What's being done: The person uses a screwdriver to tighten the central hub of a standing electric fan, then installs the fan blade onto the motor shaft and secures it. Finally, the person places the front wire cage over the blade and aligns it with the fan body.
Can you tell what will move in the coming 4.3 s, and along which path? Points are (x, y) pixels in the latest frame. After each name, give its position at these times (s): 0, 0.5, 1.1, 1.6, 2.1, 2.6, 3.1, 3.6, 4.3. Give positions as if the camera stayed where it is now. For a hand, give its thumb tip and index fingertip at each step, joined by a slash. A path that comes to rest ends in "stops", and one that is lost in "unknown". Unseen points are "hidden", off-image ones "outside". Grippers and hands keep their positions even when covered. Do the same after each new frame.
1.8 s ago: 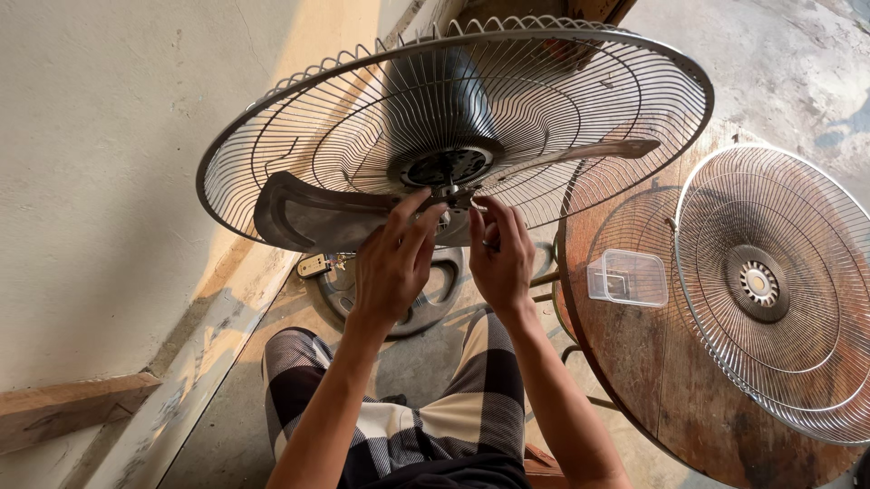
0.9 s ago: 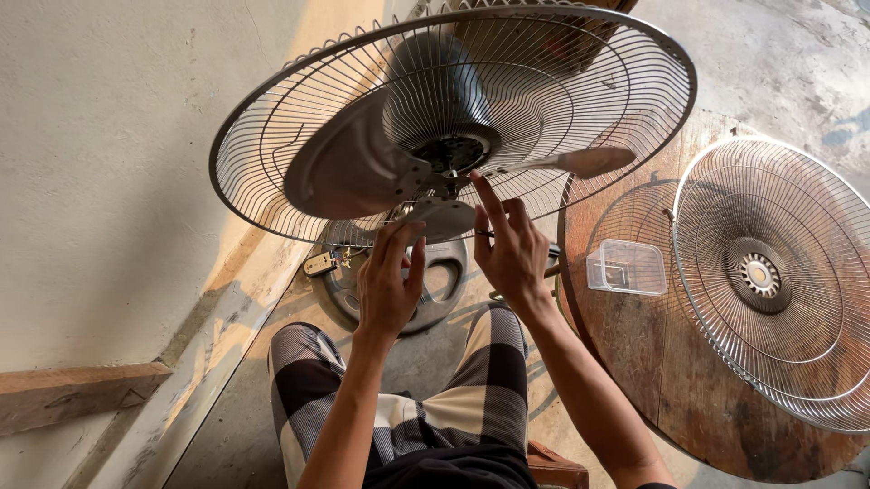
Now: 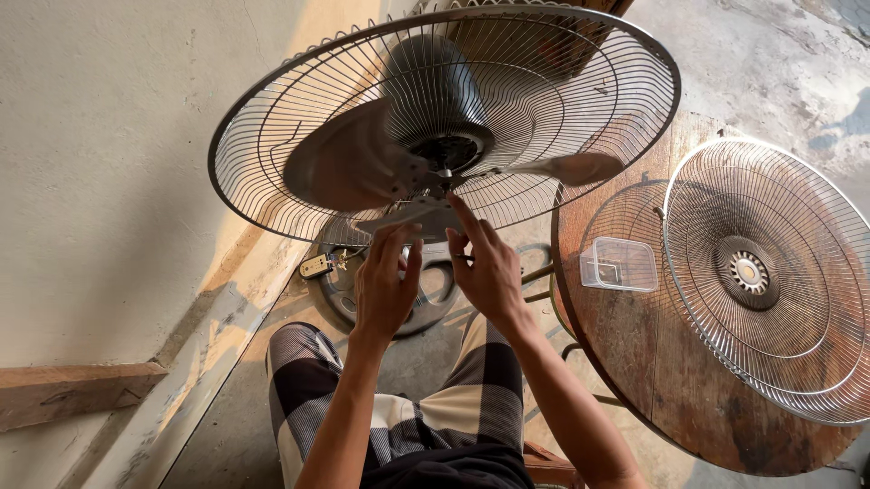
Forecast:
three-bladed metal fan blade: (439, 183) (436, 191) (438, 194) (436, 196) (439, 197) (430, 199) (439, 191) (440, 185) (440, 183)
black-handled screwdriver: (466, 257) (444, 266) (477, 249) (461, 274) (462, 273) (479, 255) (475, 255) (468, 252) (481, 243)
left hand: (420, 248)/(416, 228) (419, 252)/(412, 231) (416, 252)/(408, 230) (412, 255)/(407, 231) (418, 254)/(412, 233) (432, 243)/(425, 224) (442, 236)/(438, 201) (445, 237)/(436, 193) (440, 243)/(428, 201)
right hand: (450, 237)/(455, 196) (431, 263)/(453, 205) (461, 239)/(489, 186) (439, 262)/(447, 210) (444, 268)/(468, 208) (461, 240)/(464, 196) (463, 236)/(465, 196) (462, 248)/(460, 197) (466, 227)/(479, 179)

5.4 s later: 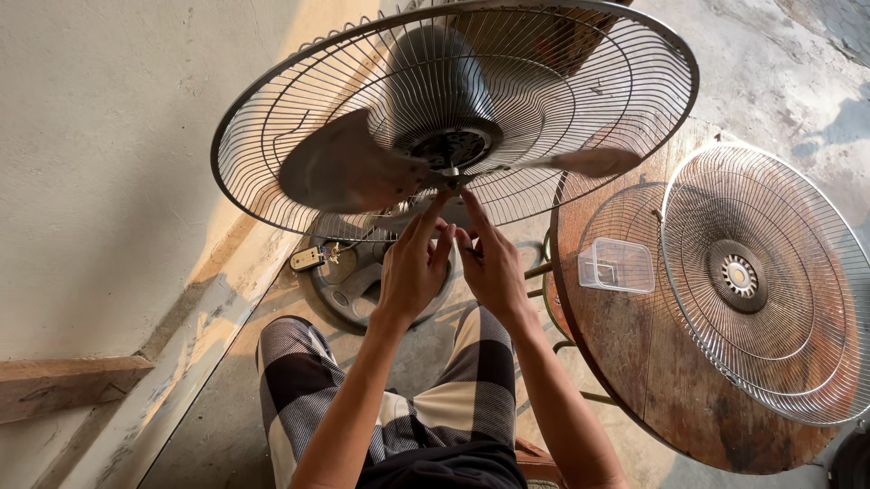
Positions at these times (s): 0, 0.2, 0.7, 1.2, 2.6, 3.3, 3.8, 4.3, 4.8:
three-bladed metal fan blade: (451, 181) (449, 182) (450, 178) (429, 174) stops
black-handled screwdriver: (474, 250) (474, 244) (476, 238) hidden (638, 423) (636, 406) (599, 392) (594, 421) (608, 460)
left hand: (449, 235)/(444, 193) (449, 226)/(447, 185) (453, 222)/(449, 181) (461, 256)/(466, 239) (617, 390)/(618, 381) (629, 378)/(622, 368) (608, 379)/(609, 372) (592, 386)/(596, 383) (620, 417)/(623, 417)
right hand: (457, 236)/(469, 191) (462, 239)/(466, 184) (459, 230)/(469, 180) (463, 269)/(467, 232) (614, 404)/(634, 393) (610, 398)/(651, 366) (591, 400)/(605, 375) (578, 423)/(592, 405) (627, 460)/(601, 443)

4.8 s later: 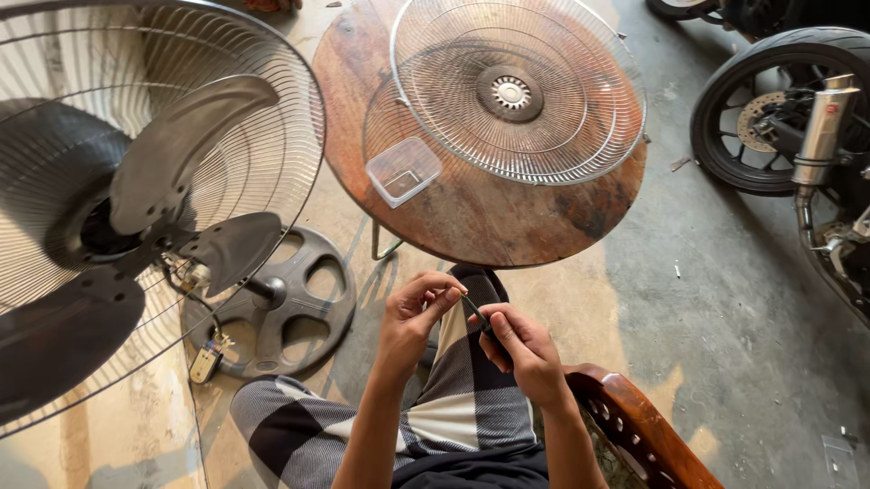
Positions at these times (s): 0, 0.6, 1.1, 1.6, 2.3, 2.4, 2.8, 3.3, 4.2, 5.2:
silver wire front fan cage: (514, 88) (514, 88) (514, 88) (525, 82) (520, 89) (519, 89) (518, 92) (517, 115) (528, 201) (597, 358)
black-handled screwdriver: (487, 327) (578, 280) (616, 209) (598, 171) (590, 177) (592, 177) (595, 179) (592, 194) (654, 295) outside
left hand: (458, 293)/(461, 290) (516, 233)/(510, 223) (517, 182)/(512, 156) (472, 169)/(494, 150) (476, 171)/(493, 155) (477, 172)/(490, 156) (469, 168)/(486, 149) (467, 174)/(485, 160) (471, 252)/(487, 245) (513, 452)/(508, 385)
right hand: (497, 314)/(474, 319) (557, 279)/(564, 283) (593, 206)/(604, 199) (593, 178)/(597, 157) (601, 178)/(596, 166) (597, 172)/(598, 166) (593, 168)/(603, 172) (592, 182)/(603, 186) (640, 276)/(655, 268) (792, 480)/outside

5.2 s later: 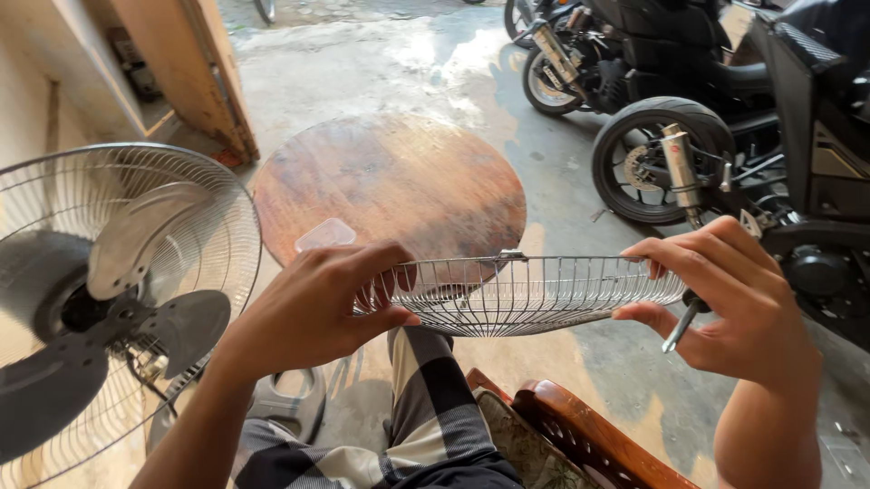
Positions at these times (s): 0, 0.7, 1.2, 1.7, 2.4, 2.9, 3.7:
silver wire front fan cage: (503, 296) (328, 356) (221, 378) (138, 378) (61, 345) (52, 299) (33, 277)
black-handled screwdriver: (688, 312) (517, 270) (407, 256) (317, 229) (192, 167) (187, 148) (171, 161)
left hand: (417, 319)/(412, 280) (245, 392)/(241, 314) (130, 417)/(121, 353) (1, 363)/(28, 356) outside outside outside
right hand: (616, 319)/(635, 255) (465, 312)/(455, 238) (362, 299)/(344, 233) (287, 278)/(262, 228) (138, 187)/(141, 164) (136, 156)/(133, 132) (128, 197)/(113, 132)

